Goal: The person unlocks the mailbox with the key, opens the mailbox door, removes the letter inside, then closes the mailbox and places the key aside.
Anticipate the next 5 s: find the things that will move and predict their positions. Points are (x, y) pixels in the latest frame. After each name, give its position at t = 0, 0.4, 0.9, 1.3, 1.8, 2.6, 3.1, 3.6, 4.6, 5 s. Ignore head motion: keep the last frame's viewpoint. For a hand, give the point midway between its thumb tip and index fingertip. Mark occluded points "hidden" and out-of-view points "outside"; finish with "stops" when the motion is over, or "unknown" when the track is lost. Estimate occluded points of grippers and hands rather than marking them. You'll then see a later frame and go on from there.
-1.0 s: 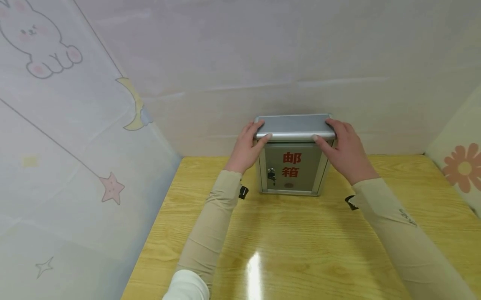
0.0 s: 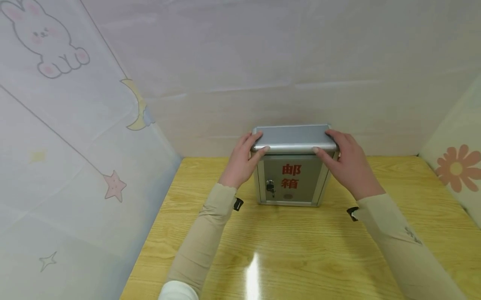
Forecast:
right hand: (327, 139) (330, 143) (331, 145) (315, 156) (280, 192) stops

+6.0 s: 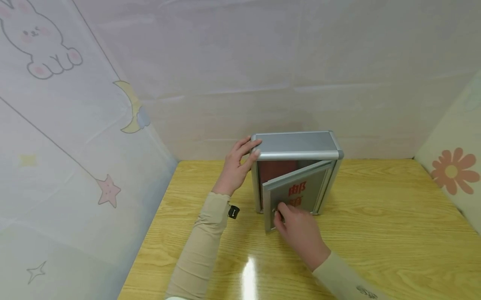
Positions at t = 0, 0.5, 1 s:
bunch of black-headed keys: (278, 212) (290, 225) (304, 234)
right hand: (284, 216) (294, 228) (303, 237)

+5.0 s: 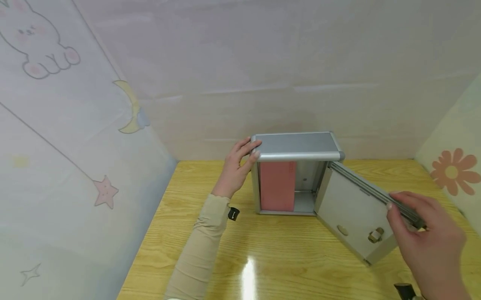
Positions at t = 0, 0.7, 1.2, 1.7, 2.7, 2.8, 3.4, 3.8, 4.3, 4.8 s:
pink envelope: (277, 186) (277, 186) (277, 186) (277, 186) (277, 186) (277, 186) (278, 186) (276, 186) (278, 186) (288, 187)

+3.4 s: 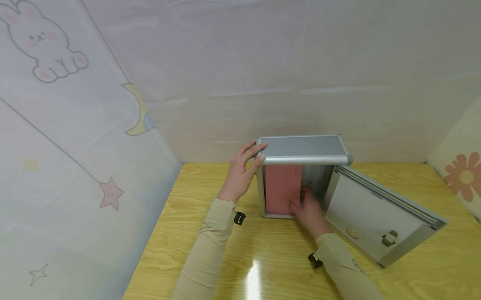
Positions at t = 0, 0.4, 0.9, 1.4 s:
pink envelope: (283, 189) (281, 190) (283, 189) (293, 191)
right hand: (300, 194) (299, 192) (300, 191) (312, 194)

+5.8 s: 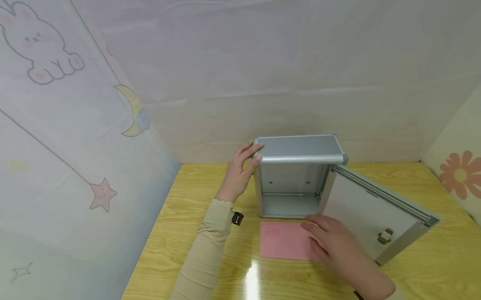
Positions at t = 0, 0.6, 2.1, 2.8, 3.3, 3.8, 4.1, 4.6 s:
right hand: (308, 233) (372, 208) (333, 232) (295, 209) (280, 190) (279, 178) (281, 178) (285, 191)

